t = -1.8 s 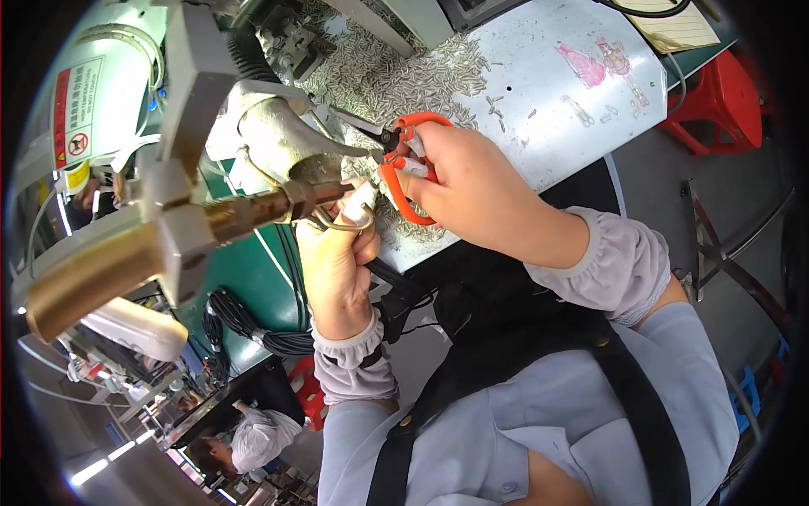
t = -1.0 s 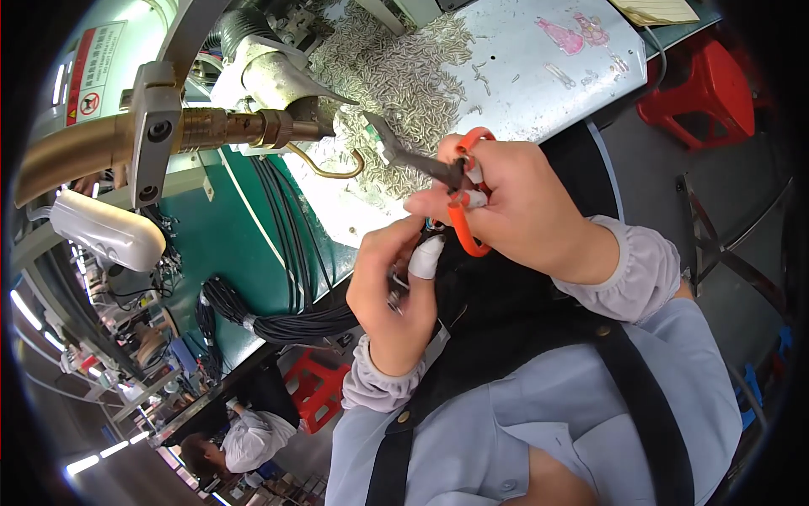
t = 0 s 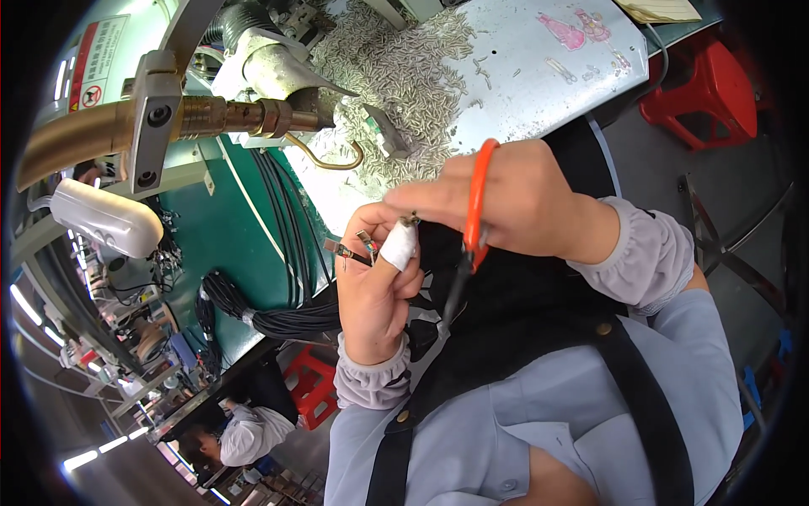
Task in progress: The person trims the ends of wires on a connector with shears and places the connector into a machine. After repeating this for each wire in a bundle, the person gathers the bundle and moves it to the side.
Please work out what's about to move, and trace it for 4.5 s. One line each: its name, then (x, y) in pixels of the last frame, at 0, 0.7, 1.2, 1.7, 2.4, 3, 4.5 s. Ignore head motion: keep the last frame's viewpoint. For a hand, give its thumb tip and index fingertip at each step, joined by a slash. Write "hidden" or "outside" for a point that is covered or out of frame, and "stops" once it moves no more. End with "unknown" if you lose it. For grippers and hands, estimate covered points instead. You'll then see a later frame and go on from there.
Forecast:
orange-handled shears: (469, 249) (475, 258) (457, 239) (461, 155) (368, 62) (467, 93) (430, 232)
bunch of black cables with connectors: (377, 257) (402, 268) (380, 286) (349, 203) (338, 165) (333, 227) (363, 272)
left hand: (402, 234)/(392, 218) (424, 247)/(404, 239) (394, 254)/(382, 240) (358, 162)/(358, 155) (333, 116)/(336, 115) (299, 182)/(324, 166) (387, 245)/(367, 233)
right hand: (437, 221)/(422, 202) (445, 223)/(444, 218) (448, 265)/(466, 234) (432, 198)/(459, 216) (372, 86)/(387, 81) (402, 124)/(411, 118) (410, 223)/(408, 219)

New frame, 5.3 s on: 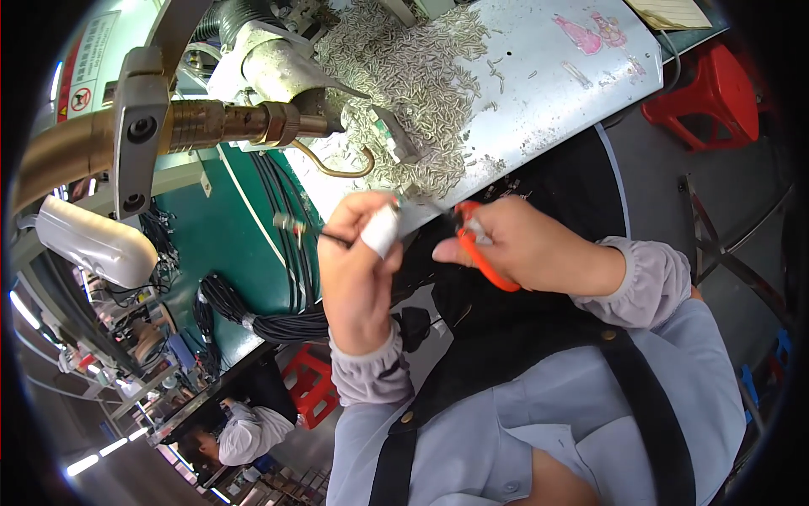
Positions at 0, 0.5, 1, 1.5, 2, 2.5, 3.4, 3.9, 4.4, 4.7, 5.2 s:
orange-handled shears: (463, 224) (385, 67) (383, 58) (526, 182) (532, 284) (503, 323) (518, 281) (486, 264) (489, 261) (495, 165) (400, 64)
bunch of black cables with connectors: (354, 244) (367, 191) (361, 189) (340, 270) (443, 284) (447, 305) (449, 279) (442, 270) (420, 249) (396, 204) (377, 184)
left hand: (388, 221)/(384, 205) (354, 128)/(355, 116) (345, 125)/(345, 114) (297, 226)/(313, 206) (444, 279)/(411, 260) (449, 316)/(443, 289) (447, 279)/(437, 264) (436, 270)/(425, 261) (416, 252)/(414, 237) (393, 204)/(388, 187) (354, 127)/(360, 118)
right hand: (448, 257)/(478, 256) (400, 93)/(413, 92) (395, 89)/(415, 84) (457, 171)/(465, 164) (476, 264)/(483, 247) (477, 300)/(479, 288) (477, 264)/(469, 264) (477, 284)/(510, 259) (475, 271)/(496, 266) (449, 180)/(457, 184) (405, 88)/(417, 93)

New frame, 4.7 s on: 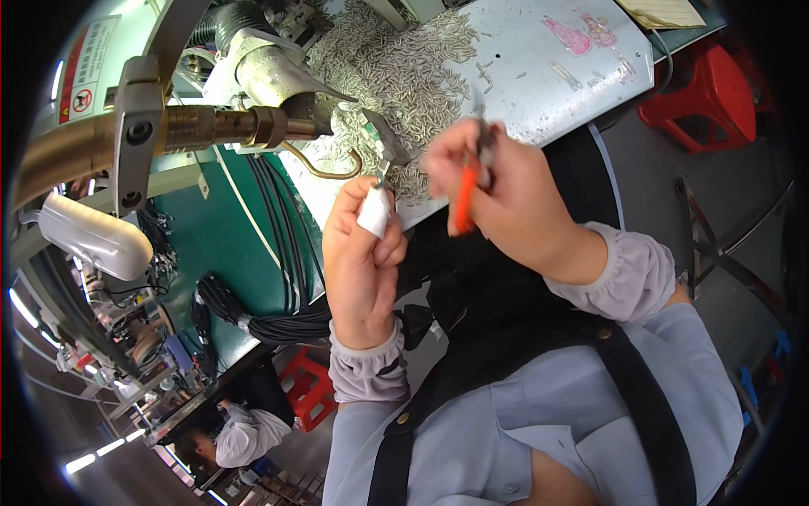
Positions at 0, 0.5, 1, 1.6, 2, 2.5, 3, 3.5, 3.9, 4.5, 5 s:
orange-handled shears: (475, 164) (387, 69) (366, 63) (396, 93) (442, 289) (440, 270) (468, 249) (447, 235) (439, 294) (482, 312) (490, 271)
bunch of black cables with connectors: (380, 202) (364, 184) (346, 165) (353, 180) (382, 239) (415, 308) (431, 287) (414, 291) (399, 287) (415, 296) (410, 300)
left hand: (378, 202)/(373, 186) (342, 130)/(348, 120) (330, 118)/(335, 110) (343, 154)/(350, 139) (279, 268)/(322, 241) (307, 290)/(386, 230) (432, 292)/(439, 276) (407, 279)/(398, 273) (400, 286)/(392, 273) (416, 303)/(408, 283) (422, 294)/(396, 279)
right hand: (430, 179)/(439, 183) (391, 91)/(403, 96) (372, 82)/(401, 78) (392, 120)/(418, 119) (422, 273)/(401, 258) (436, 292)/(410, 270) (445, 258)/(445, 248) (419, 270)/(442, 294) (429, 290)/(420, 272) (448, 278)/(434, 277) (444, 281)/(440, 275)

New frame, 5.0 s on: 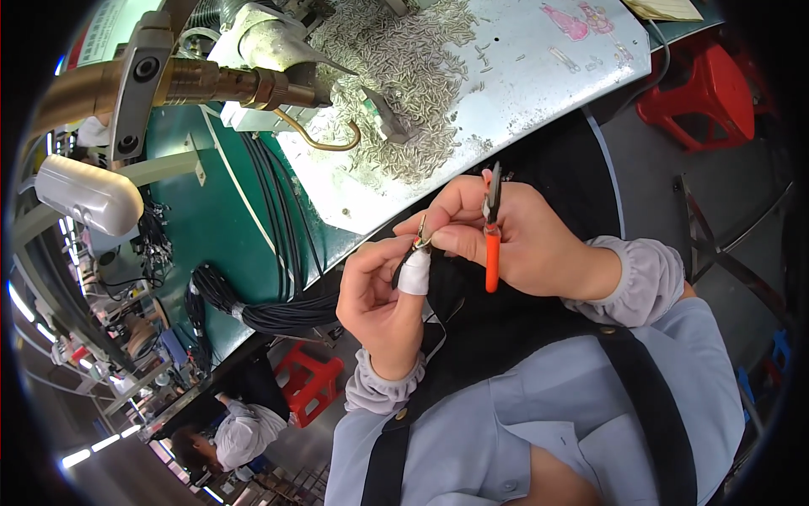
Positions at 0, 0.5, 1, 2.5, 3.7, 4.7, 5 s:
orange-handled shears: (492, 228) (452, 242) (430, 61) (453, 39) (319, 460) (458, 337) (462, 189)
bunch of black cables with connectors: (407, 259) (408, 243) (367, 186) hidden hidden hidden hidden
bunch of black cables with connectors: (278, 206) (278, 206) (278, 206) (243, 181) (245, 442) (419, 259) (405, 243)
left hand: (420, 255)/(393, 238) (399, 247)/(391, 240) (345, 113)/(347, 106) (250, 220)/(210, 201) outside (436, 273)/(444, 260) (422, 237)/(418, 222)
right hand: (443, 239)/(439, 233) (443, 261)/(487, 241) (409, 93)/(428, 106) (362, 81)/(385, 101) (318, 468)/(292, 456) (417, 336)/(351, 282) (448, 213)/(452, 196)

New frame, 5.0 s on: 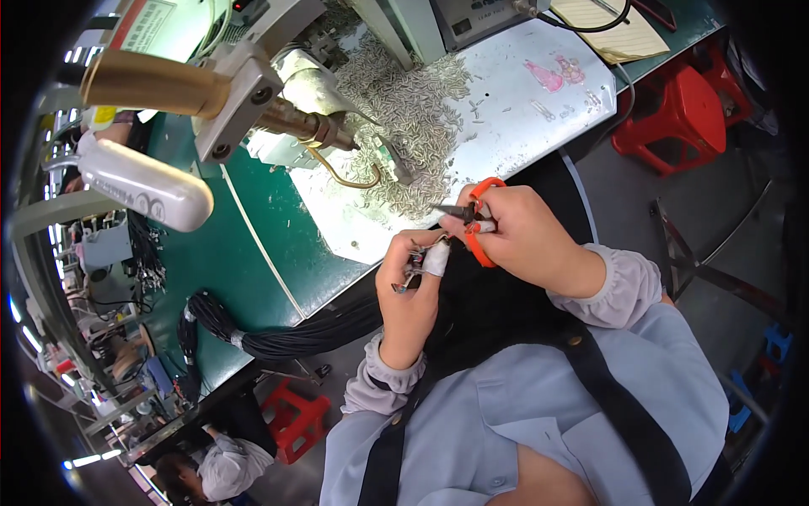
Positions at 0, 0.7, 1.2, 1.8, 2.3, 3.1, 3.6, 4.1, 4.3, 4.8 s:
orange-handled shears: (471, 215) (475, 245) (458, 239) (478, 216) (484, 208) (470, 158) (399, 94) (411, 105) (471, 134) (456, 194)
bunch of black cables with connectors: (415, 266) (403, 242) (421, 254) (427, 248) (415, 231) (381, 172) (362, 142) (355, 155) (370, 213) (391, 258)
left hand: (442, 250)/(439, 240) (432, 238)/(423, 229) (430, 241)/(424, 226) (439, 237)/(429, 226) (438, 231)/(429, 221) (394, 165)/(393, 159) (376, 131)/(377, 129) (376, 149)/(381, 145) (397, 196)/(397, 187) (419, 240)/(408, 234)
right hand: (462, 232)/(464, 220) (453, 220)/(437, 214) (458, 224)/(450, 220) (456, 218)/(457, 214) (460, 217)/(466, 216) (452, 172)/(472, 181) (405, 111)/(421, 112) (410, 127)/(420, 128) (454, 141)/(456, 136) (435, 213)/(445, 237)

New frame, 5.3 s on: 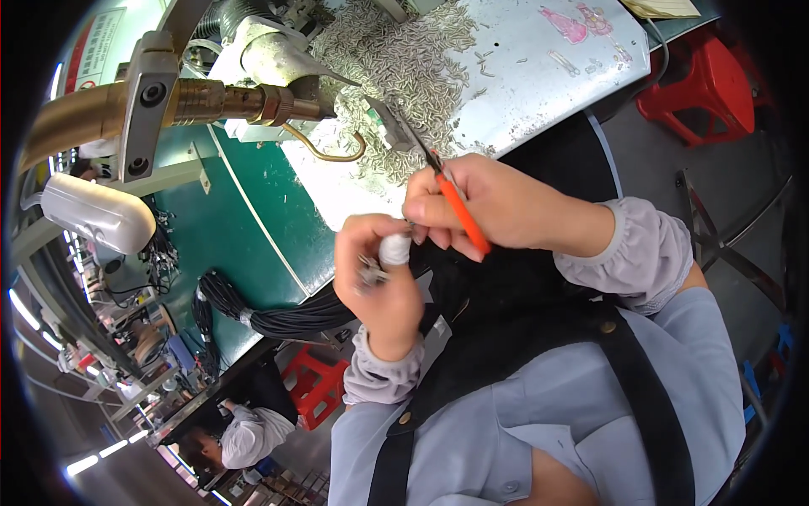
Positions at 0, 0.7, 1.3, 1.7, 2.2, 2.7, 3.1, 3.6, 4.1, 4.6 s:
orange-handled shears: (442, 180) (461, 221) (448, 221) (416, 64) (372, 46) (414, 87) (424, 195) (437, 273) (453, 272) (456, 200)
bunch of black cables with connectors: (377, 268) (389, 270) (364, 258) (331, 155) (327, 132) (321, 185) (392, 239) (353, 247) (350, 254) (358, 257)
left hand: (397, 228)/(393, 222) (413, 229)/(398, 226) (400, 218)/(387, 210) (350, 123)/(353, 114) (342, 99)/(345, 92) (354, 149)/(362, 138) (422, 222)/(416, 202) (393, 246)/(383, 237) (397, 236)/(386, 221) (398, 226)/(388, 216)
right hand: (409, 209)/(426, 229) (445, 212)/(435, 208) (446, 242)/(489, 232) (403, 98)/(423, 107) (381, 69)/(399, 68) (409, 111)/(418, 109) (416, 207)/(418, 193) (409, 237)/(421, 224) (434, 222)/(401, 215) (430, 211)/(428, 205)

